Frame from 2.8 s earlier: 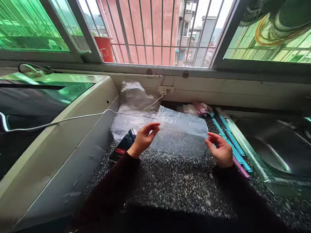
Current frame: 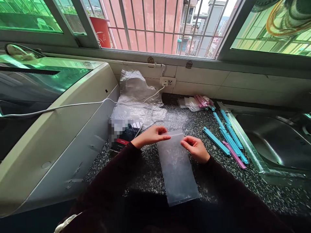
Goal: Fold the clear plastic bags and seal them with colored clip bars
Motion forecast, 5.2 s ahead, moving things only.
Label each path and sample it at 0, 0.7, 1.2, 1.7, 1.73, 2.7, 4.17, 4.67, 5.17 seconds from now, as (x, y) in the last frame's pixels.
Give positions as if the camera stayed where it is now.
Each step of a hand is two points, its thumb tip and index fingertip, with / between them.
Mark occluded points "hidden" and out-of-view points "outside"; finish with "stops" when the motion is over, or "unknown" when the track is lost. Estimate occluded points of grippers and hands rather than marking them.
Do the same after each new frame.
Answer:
large clear plastic bag: (177, 167) (175, 168) (172, 172) (173, 164) (173, 164) (169, 165) (166, 159) (160, 150) (163, 155)
blue clip bar: (226, 118) (226, 118) (226, 118) (226, 118) (226, 118) (226, 118) (228, 113) (183, 128) (177, 137)
left hand: (172, 138)/(167, 138) (172, 136)/(169, 138) (175, 138)/(170, 141) (178, 146)/(174, 148) (178, 147)/(174, 148) (178, 148)/(175, 151) (173, 140)/(175, 142) (166, 133)/(170, 133) (172, 138)/(171, 141)
right hand: (179, 142)/(181, 146) (185, 138)/(189, 143) (182, 141)/(185, 144) (188, 138)/(189, 140) (188, 137)/(190, 140) (184, 139)/(186, 141) (223, 113)/(225, 115) (191, 137)/(190, 136) (186, 143)/(185, 148)

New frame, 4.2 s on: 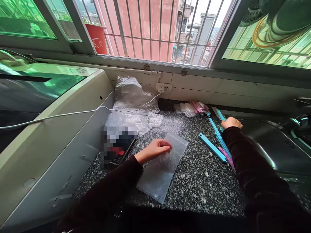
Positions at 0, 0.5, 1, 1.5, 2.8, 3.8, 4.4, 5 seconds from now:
large clear plastic bag: (162, 168) (156, 159) (159, 165) (156, 161) (160, 169) (162, 170) (160, 164) (161, 166)
blue clip bar: (223, 118) (180, 136) (173, 146) (167, 140) (172, 145) (172, 145) (187, 144) (192, 147)
left hand: (170, 148)/(172, 150) (163, 141)/(166, 141) (169, 147)/(168, 149) (163, 136)/(157, 141) (163, 133)/(164, 149) (163, 133)/(167, 150) (164, 134)/(161, 142) (161, 132)/(158, 139)
right hand: (218, 118)/(220, 120) (187, 144)/(187, 144) (183, 152)/(182, 156) (191, 141)/(188, 144) (184, 152)/(183, 150) (186, 151)/(181, 147) (192, 147)/(191, 144) (199, 149)/(198, 147)

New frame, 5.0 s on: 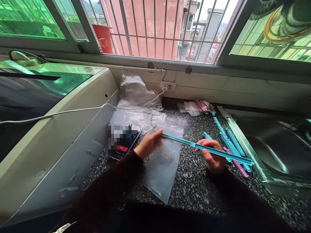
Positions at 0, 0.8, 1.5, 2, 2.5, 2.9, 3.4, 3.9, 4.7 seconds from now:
large clear plastic bag: (163, 164) (168, 161) (169, 166) (170, 163) (171, 164) (171, 165) (172, 168) (175, 171) (176, 171)
blue clip bar: (195, 146) (208, 138) (193, 146) (192, 144) (193, 144) (190, 144) (175, 145) (178, 148) (179, 145)
left hand: (164, 130)/(161, 136) (171, 140)/(173, 141) (173, 138)/(168, 146) (171, 137)/(165, 143) (172, 139)/(166, 145) (173, 140)/(166, 147) (176, 147)/(172, 147) (178, 149)/(169, 153) (178, 150)/(174, 152)
right hand: (203, 148)/(202, 146) (203, 139)/(204, 136) (192, 149)/(192, 146) (194, 148)/(195, 144) (195, 149)/(196, 143) (197, 148)/(197, 145) (195, 150)/(193, 145) (192, 151)/(189, 145) (192, 146)/(193, 144)

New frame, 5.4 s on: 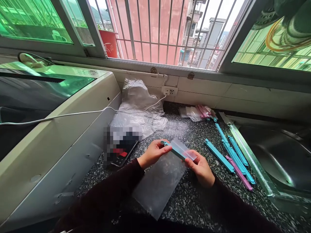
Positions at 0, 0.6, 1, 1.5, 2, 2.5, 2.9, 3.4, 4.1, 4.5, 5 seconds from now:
large clear plastic bag: (163, 177) (161, 177) (160, 179) (160, 179) (164, 168) (165, 175) (189, 153) (171, 175) (171, 165) (180, 154) (201, 110)
blue clip bar: (177, 152) (176, 153) (176, 153) (176, 154) (177, 147) (177, 150) (200, 136) (179, 147) (177, 141) (189, 136) (211, 105)
left hand: (173, 146)/(166, 151) (172, 146)/(166, 151) (173, 146)/(167, 151) (174, 147)/(166, 153) (168, 138)/(163, 146) (171, 142)/(167, 149) (177, 165)/(165, 170) (175, 150)/(175, 152) (171, 142)/(171, 147) (186, 138)/(183, 144) (184, 111)/(185, 112)
right hand: (186, 158)/(184, 155) (182, 158)/(183, 160) (181, 158)/(183, 162) (182, 159)/(185, 164) (185, 157)/(184, 157) (189, 154)/(191, 158) (210, 140)/(209, 142) (195, 149)/(194, 152) (191, 151)/(189, 147) (200, 143)/(203, 146) (213, 112)/(216, 116)

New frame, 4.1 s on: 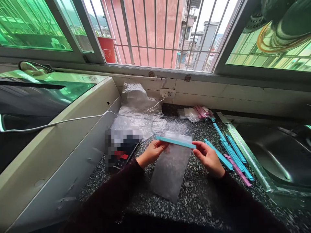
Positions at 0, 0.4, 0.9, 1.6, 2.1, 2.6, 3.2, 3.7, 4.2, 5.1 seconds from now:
large clear plastic bag: (171, 166) (178, 155) (197, 111) (193, 111) stops
blue clip bar: (176, 142) (187, 137) (207, 107) (205, 108) stops
small clear plastic bag: hidden hidden hidden hidden (158, 126) (171, 133) (190, 161) (187, 164) (184, 163) (185, 160)
black smartphone: (124, 151) (124, 151) (124, 151) (124, 151) (124, 151) (124, 151) (124, 151) (124, 151) (125, 151) (126, 145)
left hand: (170, 143)/(171, 149) (184, 139)/(182, 145) (182, 112)/(183, 114) (172, 115)/(172, 116) (156, 129)/(155, 127) (166, 139)/(167, 133) (185, 157)/(183, 160) (182, 159)/(180, 161) (123, 163)/(109, 150) (182, 164)/(175, 168)
right hand: (190, 151)/(188, 148) (198, 143)/(201, 146) (210, 112)/(213, 116) (206, 109)/(206, 112) (160, 129)/(162, 128) (174, 134)/(175, 137) (195, 155)/(196, 160) (193, 157)/(192, 160) (191, 158)/(191, 161) (192, 154)/(193, 159)

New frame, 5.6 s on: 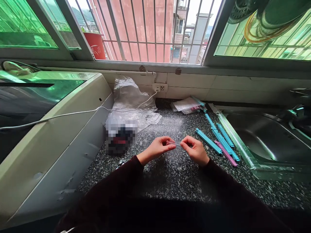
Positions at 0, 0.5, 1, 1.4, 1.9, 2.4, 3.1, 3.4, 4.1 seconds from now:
small clear plastic bag: (177, 150) (168, 146) (171, 151) (169, 152) (173, 151) (168, 145) (161, 142) (163, 147) (160, 146)
pink clip bar: (225, 153) (225, 153) (225, 153) (225, 153) (225, 153) (225, 153) (173, 138) (171, 146) (166, 139)
left hand: (177, 147)/(174, 147) (168, 137)/(164, 142) (170, 147)/(167, 149) (155, 149)/(155, 148) (174, 143)/(170, 146) (168, 138)/(166, 141) (162, 135)/(163, 139) (164, 140)/(164, 141) (160, 134)/(157, 141)
right hand: (180, 142)/(183, 146) (171, 154)/(173, 159) (176, 146)/(177, 149) (176, 148)/(177, 151) (220, 148)/(218, 148) (228, 157)/(231, 161) (176, 144)/(177, 146) (174, 149)/(174, 152) (180, 143)/(178, 143)

